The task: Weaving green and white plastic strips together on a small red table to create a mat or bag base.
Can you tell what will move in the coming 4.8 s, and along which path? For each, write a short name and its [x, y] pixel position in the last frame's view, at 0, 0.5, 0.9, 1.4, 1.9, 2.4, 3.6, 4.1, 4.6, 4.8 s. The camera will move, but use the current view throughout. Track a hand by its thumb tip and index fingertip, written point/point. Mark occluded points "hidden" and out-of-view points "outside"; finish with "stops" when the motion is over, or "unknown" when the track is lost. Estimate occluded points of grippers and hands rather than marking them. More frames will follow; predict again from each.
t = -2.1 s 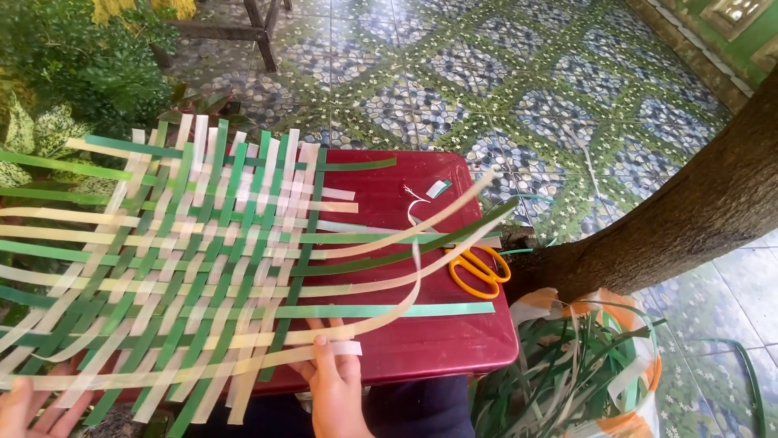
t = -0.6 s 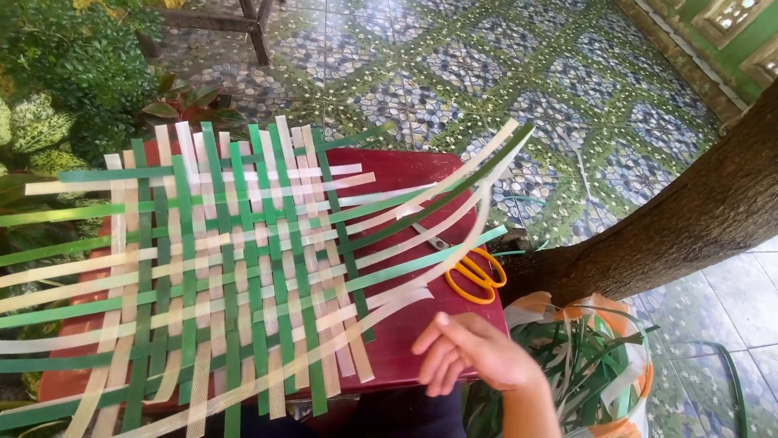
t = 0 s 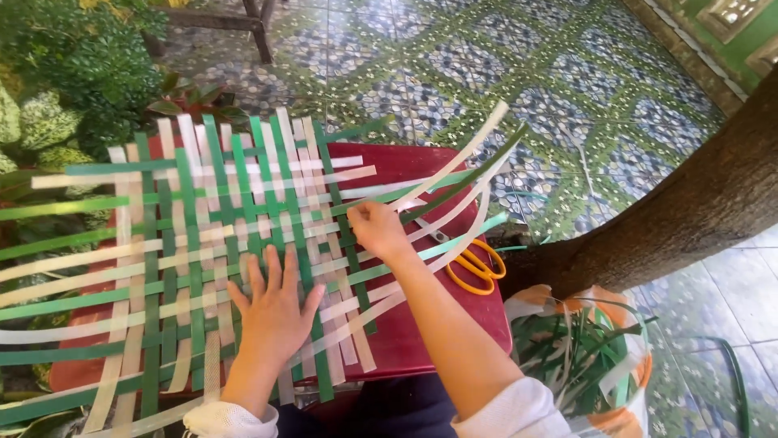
woven green and white strip mat: [231, 255] [231, 255] [231, 255] [231, 255] [228, 253] [226, 248] [236, 234] [222, 235] [223, 240] [254, 230]
left hand: [323, 285]/[291, 251] [325, 301]/[299, 254] [325, 300]/[299, 254] [247, 314]/[268, 325] [239, 379]/[229, 355] [275, 373]/[267, 340] [201, 366]/[218, 322] [141, 354]/[172, 316] [169, 332]/[191, 299] [279, 335]/[300, 278]
right hand: [353, 210]/[356, 217] [356, 204]/[351, 225] [341, 204]/[343, 222] [450, 323]/[431, 345] [392, 287]/[380, 288] [391, 297]/[375, 281] [331, 310]/[323, 295] unknown

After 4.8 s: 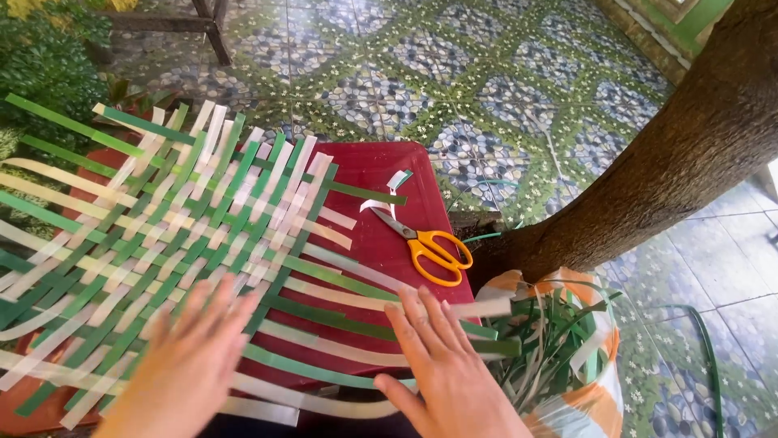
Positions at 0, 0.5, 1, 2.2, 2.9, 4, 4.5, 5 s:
long green plastic strip: hidden hidden hidden hidden [587, 299] [417, 418] [428, 432] outside
left hand: [234, 351]/[251, 290] [288, 340]/[288, 293] [288, 339]/[287, 291] [270, 317]/[269, 273] [270, 318]/[266, 273] [286, 353]/[303, 276] unknown
right hand: [374, 382]/[383, 305] [385, 395]/[384, 337] outside/[560, 356] [579, 297]/[582, 313] [578, 304]/[572, 316] unknown

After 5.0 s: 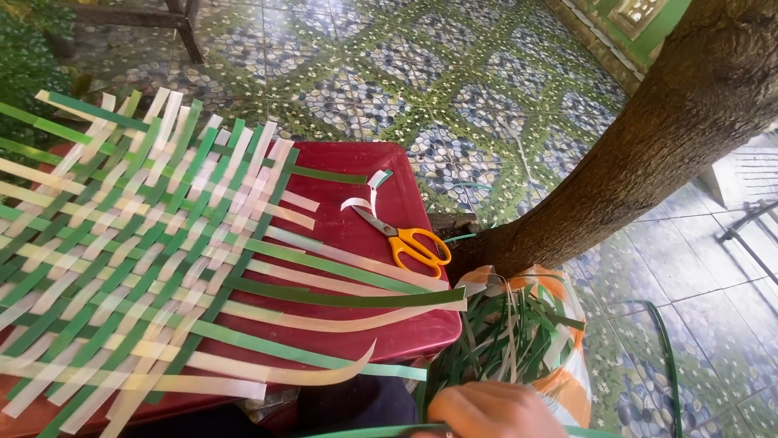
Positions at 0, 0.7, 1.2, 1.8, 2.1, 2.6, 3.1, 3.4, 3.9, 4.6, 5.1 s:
woven green and white strip mat: [131, 247] [124, 241] [119, 280] [110, 300] [114, 310] stops
long green plastic strip: [425, 431] [470, 189] [364, 204] [468, 269] [446, 287] [429, 262] [433, 255] [427, 257] [420, 273] [400, 270] [395, 272]
left hand: [251, 434]/[285, 379] [293, 317]/[305, 261] [320, 354]/[308, 283] [328, 381]/[313, 307] [265, 296]/[255, 272] [264, 265]/[243, 259] [260, 273]/[246, 260] [261, 275]/[245, 259] [232, 273]/[212, 251] [236, 274]/[217, 252] [213, 274]/[196, 249]
right hand: [408, 435]/outside [473, 195]/[488, 216] [362, 210]/[367, 212] [335, 267]/[361, 277] [349, 252]/[338, 237] [343, 255]/[346, 256] [346, 257]/[347, 253] [338, 257]/[340, 255] [337, 266]/[345, 275] [320, 259]/[333, 266] [313, 263]/[331, 263]

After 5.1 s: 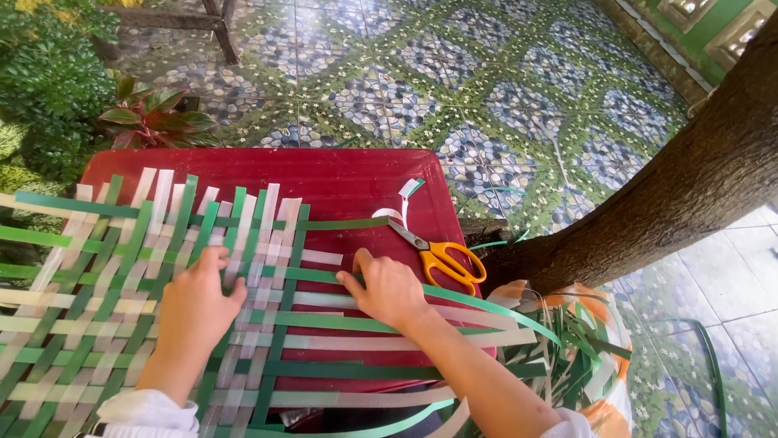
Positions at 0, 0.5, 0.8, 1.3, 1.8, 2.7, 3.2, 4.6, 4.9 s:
long green plastic strip: [425, 290] [423, 289] [421, 295] [424, 291] [428, 292] [418, 290] [409, 288] [430, 302] [435, 306]
left hand: [241, 284]/[225, 257] [236, 280]/[229, 260] [241, 276]/[230, 267] [241, 278]/[230, 266] [252, 281]/[229, 253] [219, 284]/[209, 246] [236, 284]/[222, 242] [227, 282]/[216, 271] [233, 283]/[220, 272]
right hand: [340, 277]/[358, 277] [335, 276]/[353, 274] [337, 281]/[354, 278] [344, 281]/[356, 277] [339, 280]/[356, 282] [334, 279]/[349, 271] [317, 278]/[327, 265] [338, 290]/[361, 292] [344, 292]/[365, 301]

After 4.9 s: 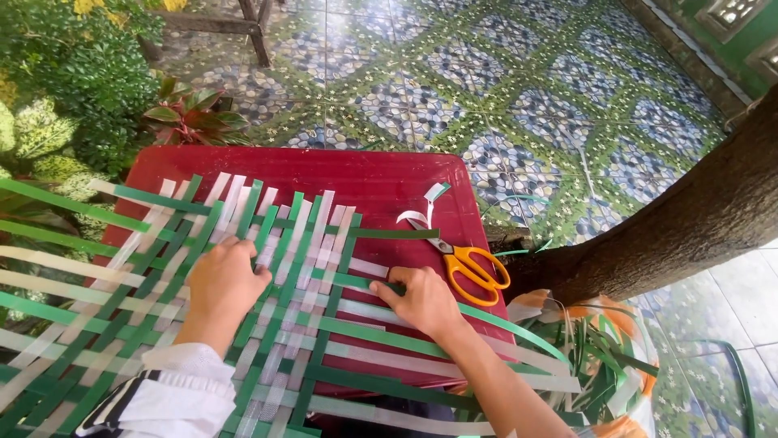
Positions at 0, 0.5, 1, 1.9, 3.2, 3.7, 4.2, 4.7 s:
long green plastic strip: [459, 308] [461, 303] [462, 304] [441, 306] [441, 313] [431, 329] [474, 327] [462, 332]
left hand: [266, 275]/[254, 264] [273, 273]/[258, 255] [274, 273]/[257, 252] [263, 286]/[245, 241] [255, 292]/[248, 254] stops
right hand: [371, 289]/[391, 299] [372, 287]/[391, 296] [372, 281]/[390, 291] [354, 285]/[377, 272] [354, 296]/[365, 295] [354, 295]/[368, 300] [376, 302]/[395, 299] [372, 306]/[397, 298]

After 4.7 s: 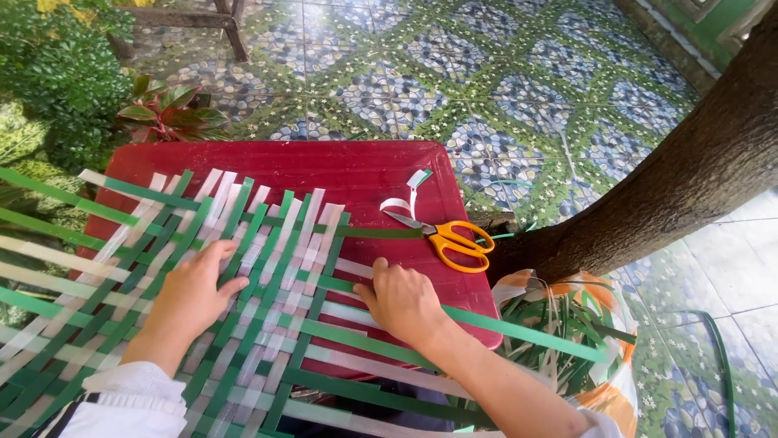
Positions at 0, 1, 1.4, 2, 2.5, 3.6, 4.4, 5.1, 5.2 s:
long green plastic strip: [447, 313] [448, 321] [450, 316] [439, 329] [447, 291] [426, 303] [427, 305] [418, 289] [430, 296]
right hand: [358, 293]/[382, 283] [353, 289]/[368, 308] [357, 285]/[360, 303] [346, 288]/[357, 302] [350, 273]/[353, 285] [342, 281]/[353, 293] [336, 282]/[343, 291] [336, 274]/[350, 281] [335, 268]/[348, 279]

